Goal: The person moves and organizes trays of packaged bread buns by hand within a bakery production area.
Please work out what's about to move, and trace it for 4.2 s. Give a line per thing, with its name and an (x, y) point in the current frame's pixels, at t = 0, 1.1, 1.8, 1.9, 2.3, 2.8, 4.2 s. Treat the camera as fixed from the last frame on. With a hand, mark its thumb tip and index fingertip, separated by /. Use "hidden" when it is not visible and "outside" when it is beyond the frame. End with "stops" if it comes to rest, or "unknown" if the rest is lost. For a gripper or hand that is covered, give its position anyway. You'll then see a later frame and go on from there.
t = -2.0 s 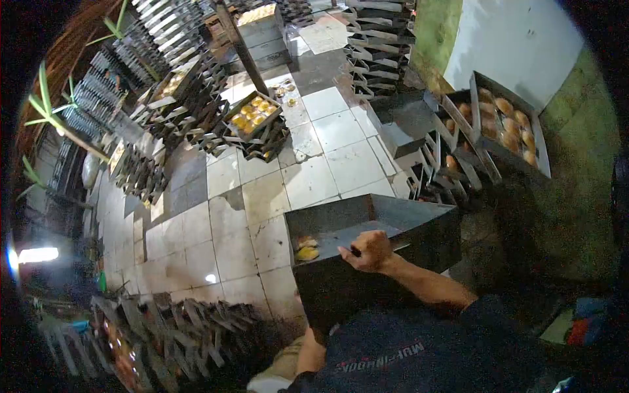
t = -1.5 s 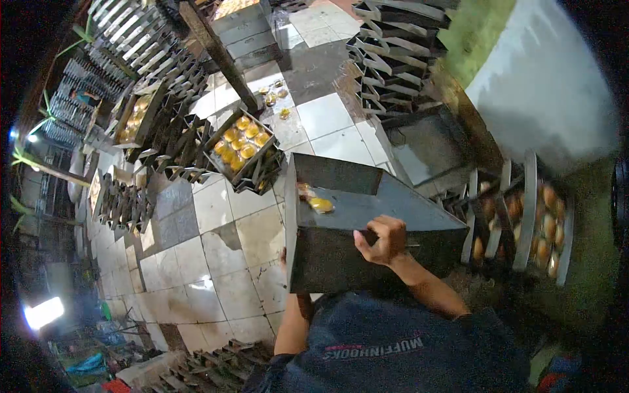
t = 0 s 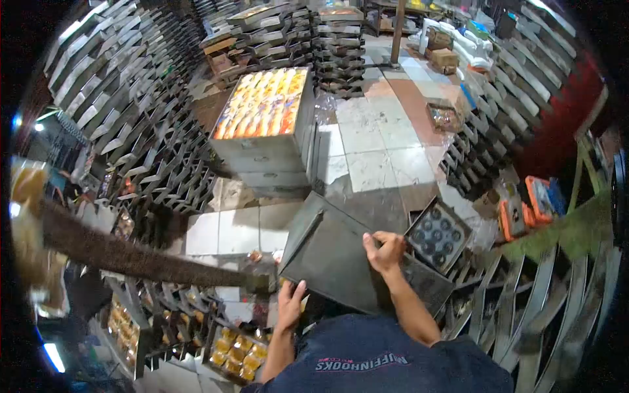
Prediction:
large deep gray metal tray: (352, 260) (407, 87) (416, 95) (414, 94) (398, 106) hidden hidden
left hand: (303, 282)/(303, 275) (394, 93)/(386, 93) (403, 93)/(403, 98) (402, 92)/(400, 98) (354, 118)/(349, 127) (272, 163)/(275, 168) (238, 147)/(243, 153)
right hand: (367, 234)/(377, 241) (414, 76)/(420, 83) (417, 89)/(421, 89) (416, 92)/(420, 89) (410, 98)/(416, 96) (358, 77)/(362, 78) (273, 71)/(278, 70)

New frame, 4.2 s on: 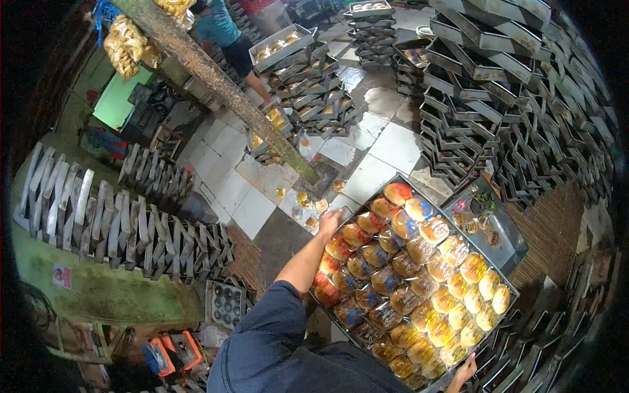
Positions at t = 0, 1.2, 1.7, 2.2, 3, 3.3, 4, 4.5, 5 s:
large tray full of colorful packaged buns: (411, 290) (408, 290) (361, 292) (229, 233) (188, 209) (187, 205) (192, 212) (208, 215) (214, 227)
left hand: (341, 210)/(339, 215) (346, 213)/(343, 218) (294, 221)/(293, 228) (184, 215)/(187, 220) (147, 231)/(148, 238) (149, 231)/(149, 237) (152, 237)/(154, 241) (158, 259)/(161, 258) (161, 233)/(164, 231)
right hand: (475, 353)/(468, 361) (474, 347)/(474, 355) (477, 356)/(476, 364) (351, 278)/(367, 277) (256, 178)/(262, 179) (247, 177)/(251, 182) (259, 177)/(264, 175) (255, 171)/(260, 168) (272, 213)/(284, 205)

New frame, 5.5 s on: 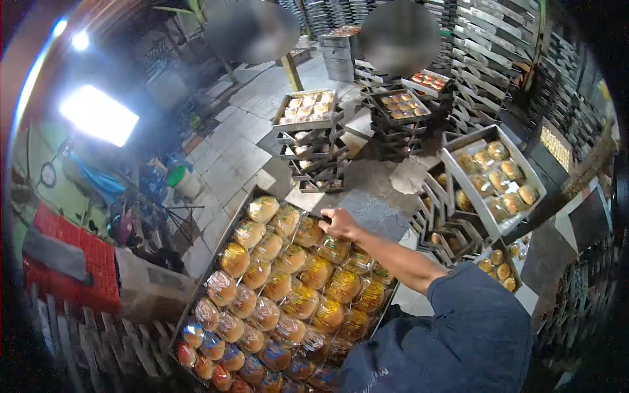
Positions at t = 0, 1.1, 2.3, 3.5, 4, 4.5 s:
large tray full of colorful packaged buns: (283, 300) (270, 311) (266, 321) (274, 301) stops
left hand: (214, 375)/(218, 373) outside/(227, 388) (217, 392)/(223, 392) (251, 357)/(255, 360) (333, 384)/(332, 389) (520, 391)/(526, 380)
right hand: (320, 224)/(322, 212) (321, 215)/(329, 211) (329, 211)/(342, 215) (293, 225)/(298, 221) (347, 245)/(345, 237) (311, 275)/(314, 270)

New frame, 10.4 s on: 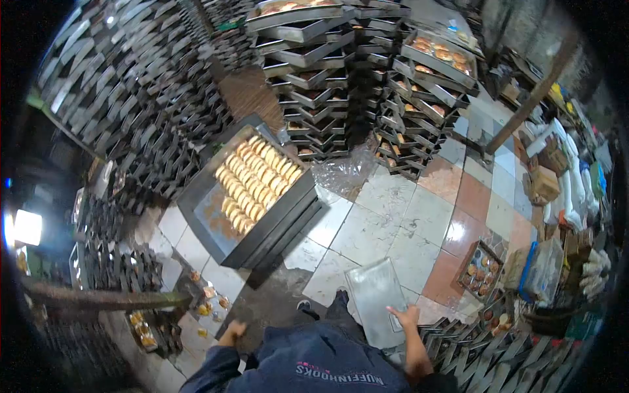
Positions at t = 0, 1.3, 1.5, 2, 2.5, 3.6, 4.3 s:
large deep gray metal tray: (376, 301) (216, 179) (212, 179) (204, 182) (217, 166) stops
bunch of red and yellow wrapped buns: hidden (197, 149) (197, 149) (197, 149) (263, 122) (171, 162) (134, 231)
left hand: (249, 328)/(247, 326) (180, 225)/(192, 219) (178, 214)/(187, 214) (183, 244)/(171, 238) (229, 166)/(221, 162) (206, 196)/(205, 199) (149, 254)/(154, 253)
right hand: (389, 310)/(405, 309) (166, 212)/(172, 206) (162, 210)/(167, 200) (171, 227)/(169, 217) (271, 167)/(273, 158) (208, 187)/(213, 181) (219, 172)/(220, 165)

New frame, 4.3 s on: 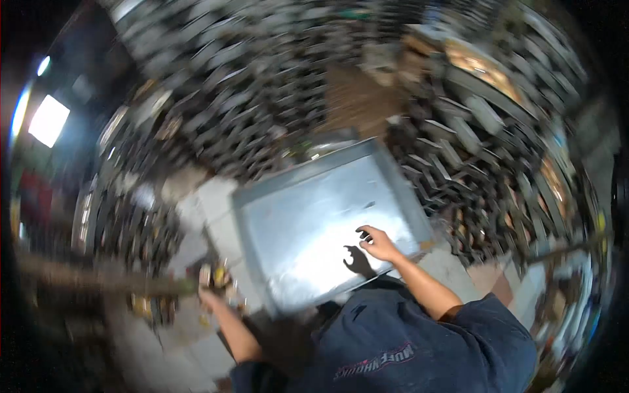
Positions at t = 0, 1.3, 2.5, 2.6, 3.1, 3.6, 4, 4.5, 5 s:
small square baking pan of glazed buns: hidden (370, 231) (282, 278) stops
stack of wrapped brown glazed buns: hidden (426, 251) (331, 285) (307, 293) (298, 265) (237, 254) (302, 247) (406, 229) (406, 236)
wrapped brown glazed bun: hidden (390, 278) (300, 318) (303, 303) hidden hidden hidden hidden hidden
left hand: (203, 281)/(209, 278) (341, 321)/(328, 294) (295, 316)/(285, 307) (286, 308)/(281, 297) (288, 276)/(287, 267) (218, 254)/(230, 245) (280, 252)/(288, 240) (386, 218)/(395, 218) (399, 230)/(395, 228)
right hand: (358, 249)/(358, 235) (436, 211)/(424, 205) (329, 282)/(326, 277) (305, 285)/(304, 284) (299, 257)/(307, 241) (238, 237)/(238, 244) (317, 213)/(306, 224) (414, 208)/(408, 214) (388, 220)/(386, 217)

